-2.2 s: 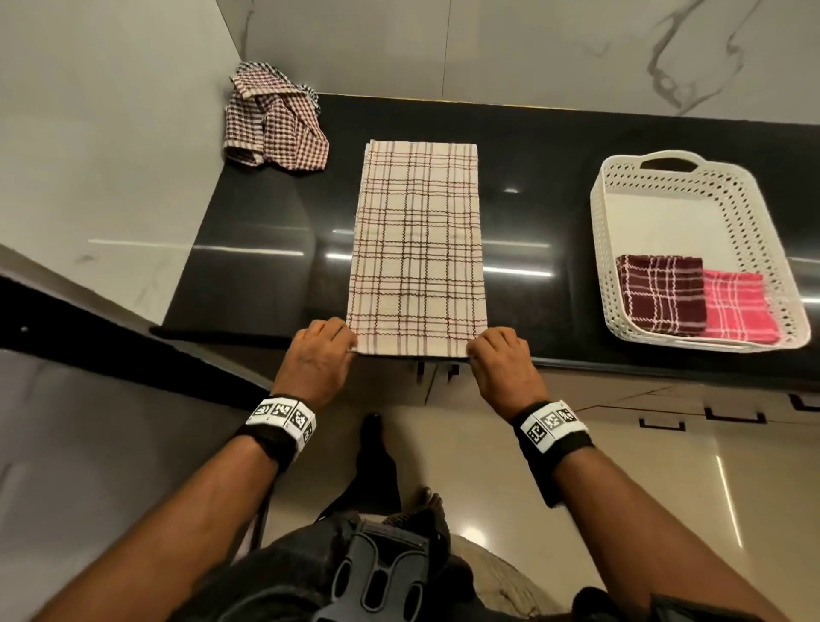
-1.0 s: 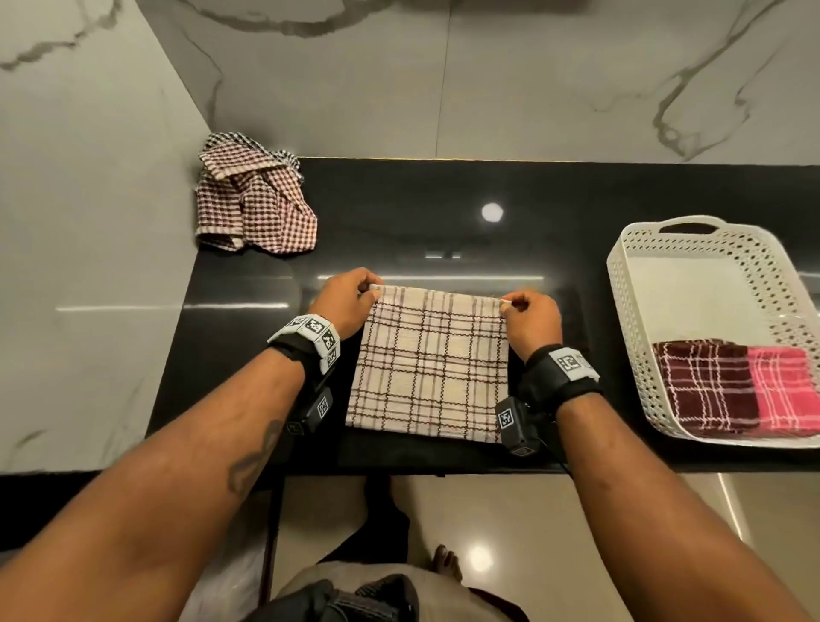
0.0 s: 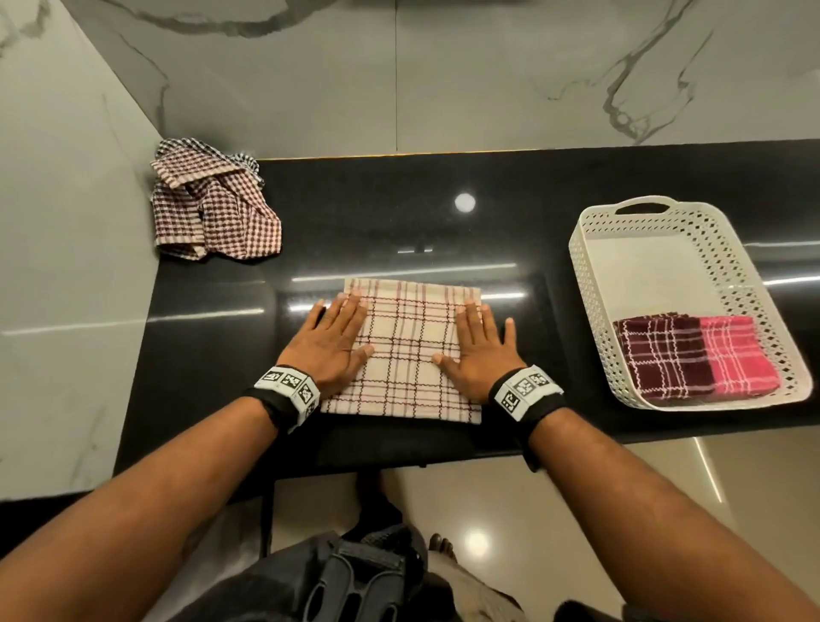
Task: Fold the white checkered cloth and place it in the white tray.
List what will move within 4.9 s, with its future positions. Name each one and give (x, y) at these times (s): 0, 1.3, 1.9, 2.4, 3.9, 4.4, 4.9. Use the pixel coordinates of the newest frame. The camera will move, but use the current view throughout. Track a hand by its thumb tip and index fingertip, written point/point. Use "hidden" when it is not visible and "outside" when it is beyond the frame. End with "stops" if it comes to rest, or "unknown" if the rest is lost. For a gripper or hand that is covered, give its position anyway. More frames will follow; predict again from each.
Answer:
white checkered cloth: (406, 348) (407, 383) (410, 381) (412, 382) (399, 400) (397, 369) (396, 364)
left hand: (372, 346)/(365, 303) (352, 489)/(356, 420) (342, 378)/(332, 384) (353, 385)/(337, 350) (384, 478)/(382, 424) (370, 378)/(358, 383) (386, 406)/(380, 366)
right hand: (434, 354)/(460, 310) (479, 466)/(463, 408) (479, 376)/(475, 381) (478, 378)/(484, 363) (441, 478)/(415, 422) (418, 368)/(427, 371) (412, 406)/(409, 369)

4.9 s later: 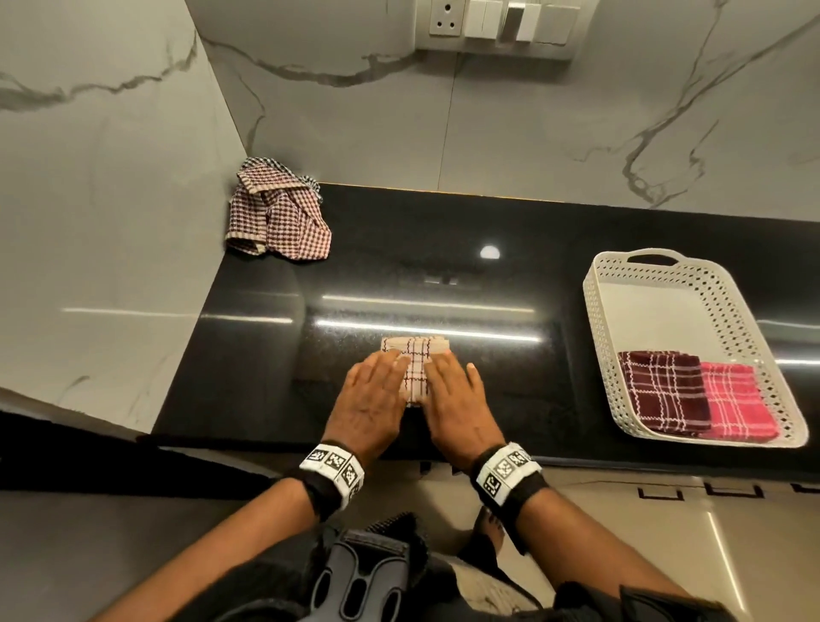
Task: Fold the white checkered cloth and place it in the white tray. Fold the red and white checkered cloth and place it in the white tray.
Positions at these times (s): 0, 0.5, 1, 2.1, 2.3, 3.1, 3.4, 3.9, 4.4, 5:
white checkered cloth: (415, 365) (420, 366) (427, 384) (669, 326) (666, 332) stops
red and white checkered cloth: (277, 215) (277, 215) (277, 215) (277, 215) (277, 215) (277, 215) (281, 220) (331, 263) (358, 297) (361, 313)
left hand: (403, 395)/(403, 360) (413, 365)/(404, 334) (410, 386)/(406, 372) (651, 312)/(638, 292) (647, 317)/(636, 300) (353, 266)/(351, 259) (317, 274)/(317, 252) (360, 328)/(364, 310) (371, 298)/(379, 286) (363, 256)/(355, 227)
right hand: (427, 397)/(427, 366) (427, 381)/(441, 351) (457, 395)/(457, 398) (702, 332)/(697, 331) (697, 342)/(695, 343) (420, 341)/(424, 309) (399, 353)/(407, 312) (401, 346)/(407, 310) (400, 327)/(403, 311) (368, 270)/(389, 242)

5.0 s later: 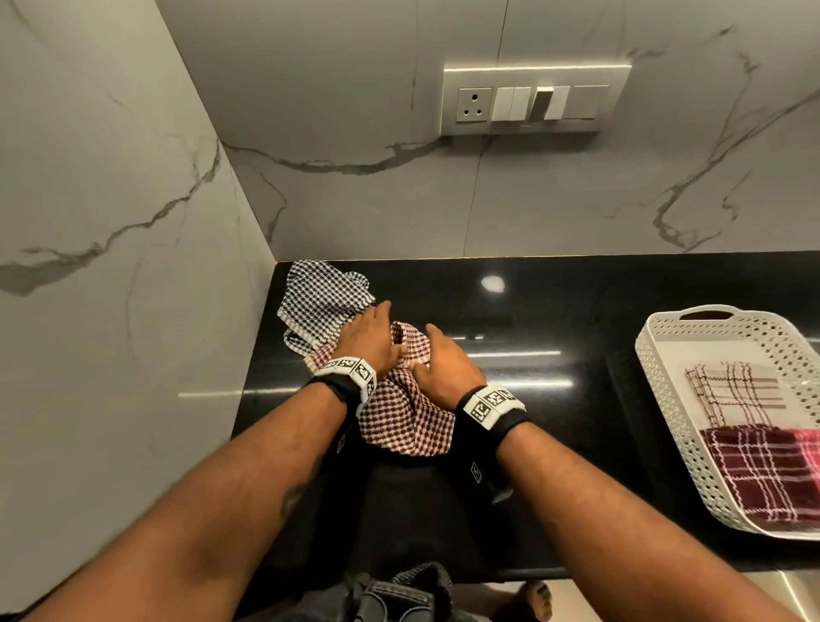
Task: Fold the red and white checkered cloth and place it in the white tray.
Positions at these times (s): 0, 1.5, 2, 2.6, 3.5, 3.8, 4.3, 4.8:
red and white checkered cloth: (398, 395) (447, 219) (462, 464) (448, 438) (447, 446) (451, 438) (457, 471) (456, 473)
left hand: (402, 344)/(390, 312) (333, 221)/(331, 207) outside (368, 408)/(363, 410) (416, 455)/(398, 409) (464, 488)/(447, 436) (394, 605)/(405, 528) (377, 501)/(367, 509)
right hand: (414, 364)/(430, 328) (698, 236)/(678, 220) (637, 615)/(622, 619) (546, 383)/(541, 382) (484, 442)/(492, 396) (469, 489)/(471, 437) (574, 587)/(554, 512) (565, 483)/(561, 483)

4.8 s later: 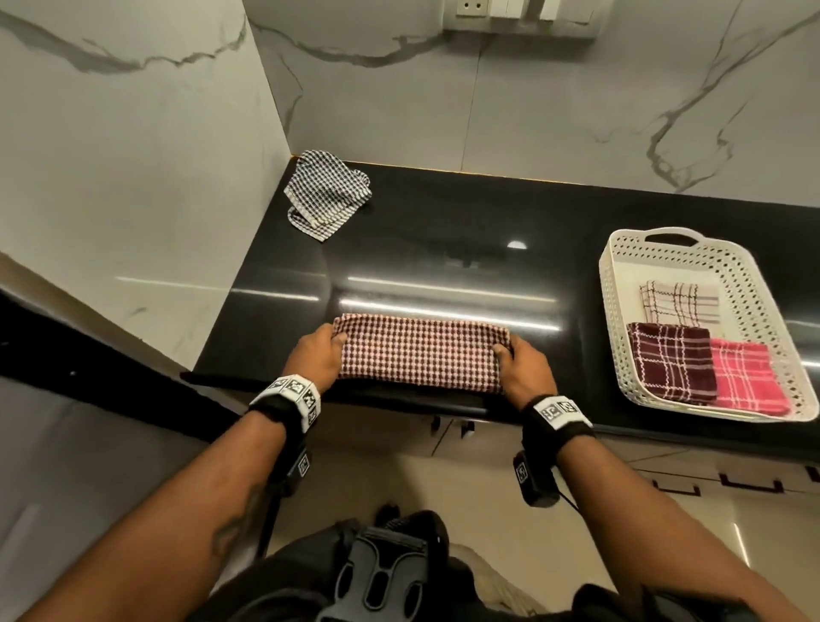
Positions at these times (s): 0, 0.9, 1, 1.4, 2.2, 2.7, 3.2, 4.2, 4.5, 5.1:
red and white checkered cloth: (420, 353) (422, 347) (424, 349) (417, 345) (418, 328) (417, 325) (417, 335) (419, 335) (420, 334) (508, 328)
left hand: (341, 334)/(333, 343) (402, 369)/(402, 332) (376, 368)/(378, 329) (415, 397)/(434, 371) (388, 382)/(397, 369) (396, 345)/(378, 329) (394, 407)/(404, 350) (415, 349)/(419, 317) (417, 330)/(423, 303) (508, 316)/(507, 300)
right hand: (498, 345)/(498, 349) (435, 363)/(446, 327) (463, 365)/(477, 329) (479, 372)/(487, 339) (454, 388)/(445, 380) (445, 350)/(455, 346) (426, 415)/(429, 348) (421, 352)/(433, 318) (425, 338)/(440, 310) (515, 348)/(523, 343)

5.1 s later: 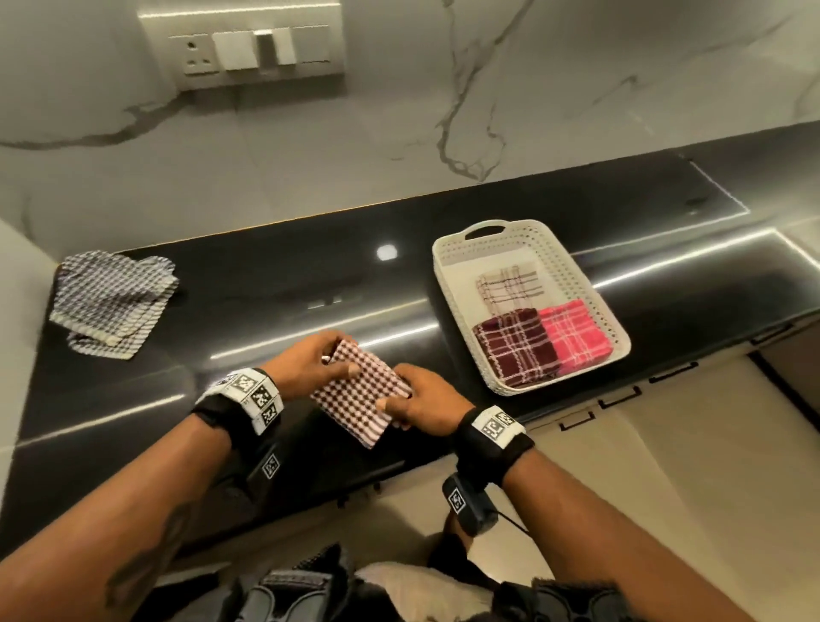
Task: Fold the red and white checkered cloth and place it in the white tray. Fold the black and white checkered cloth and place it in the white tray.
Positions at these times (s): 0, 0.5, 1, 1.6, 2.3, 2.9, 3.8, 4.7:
red and white checkered cloth: (360, 391) (578, 317) (572, 329) stops
black and white checkered cloth: (113, 300) (113, 300) (113, 300) (113, 300) (155, 360) (133, 364) (109, 176) (240, 442)
left hand: (361, 372)/(356, 352) (580, 289)/(573, 278) (578, 295)/(566, 296) (220, 320)/(225, 318) (196, 413)/(208, 389) (159, 345)/(163, 349) outside (142, 550)/(145, 558)
right hand: (378, 404)/(385, 392) (611, 321)/(615, 319) (608, 330)/(611, 330) (286, 386)/(290, 353) (255, 396)/(253, 365) (172, 360)/(148, 341) (187, 24)/(169, 14) (376, 456)/(363, 457)

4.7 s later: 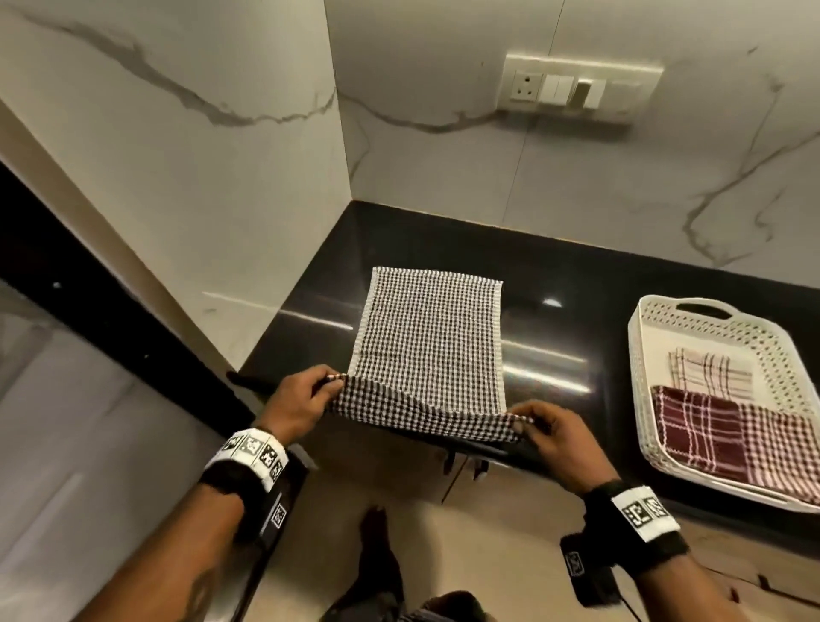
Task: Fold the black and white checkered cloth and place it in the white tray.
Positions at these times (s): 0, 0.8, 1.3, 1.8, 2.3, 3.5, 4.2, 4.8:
black and white checkered cloth: (429, 353) (428, 326) (422, 317) (427, 320) (431, 333) (437, 366) stops
left hand: (340, 384)/(340, 389) (379, 277)/(378, 280) (424, 313)/(431, 292) (416, 336)/(420, 313) (411, 370)/(406, 339) (376, 339)/(363, 345) (429, 368)/(434, 344) (376, 378)/(378, 346)
right hand: (515, 427)/(507, 419) (507, 300)/(503, 303) (425, 312)/(437, 291) (421, 346)/(435, 321) (428, 384)/(449, 353) (516, 376)/(520, 387) (449, 381)/(460, 354) (478, 397)/(496, 365)

